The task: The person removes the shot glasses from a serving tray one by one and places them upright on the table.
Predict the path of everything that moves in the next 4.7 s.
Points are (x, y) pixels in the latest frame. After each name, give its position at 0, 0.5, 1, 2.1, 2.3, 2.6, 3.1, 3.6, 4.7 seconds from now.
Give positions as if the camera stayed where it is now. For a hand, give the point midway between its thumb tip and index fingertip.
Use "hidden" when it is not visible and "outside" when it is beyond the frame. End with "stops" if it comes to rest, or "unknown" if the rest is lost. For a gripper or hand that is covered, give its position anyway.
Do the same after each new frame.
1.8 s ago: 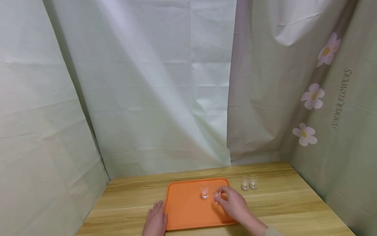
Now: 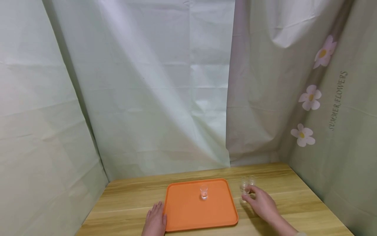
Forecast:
right hand: (237, 194) (239, 194) (240, 195) (229, 184) (223, 184) (214, 185) (205, 189) (200, 189) (197, 191)

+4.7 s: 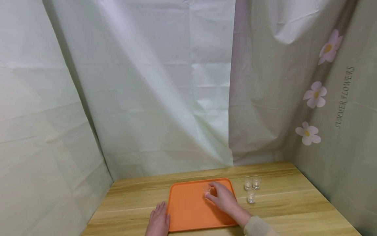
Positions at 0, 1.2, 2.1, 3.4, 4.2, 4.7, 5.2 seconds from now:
clear shot glass: (207, 193) (208, 193) (222, 191) (256, 185) (266, 190) (265, 195) (264, 196)
right hand: (200, 191) (200, 195) (214, 192) (248, 185) (258, 188) (258, 192) (256, 194)

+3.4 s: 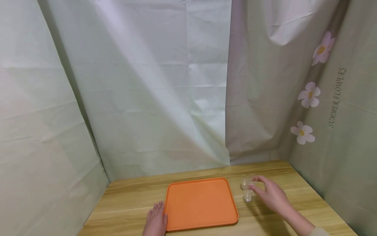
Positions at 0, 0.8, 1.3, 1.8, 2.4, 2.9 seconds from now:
clear shot glass: (252, 184) (262, 189) (261, 193) (260, 194) (257, 194) hidden
right hand: (244, 183) (254, 187) (254, 191) (252, 193) (250, 193) unknown

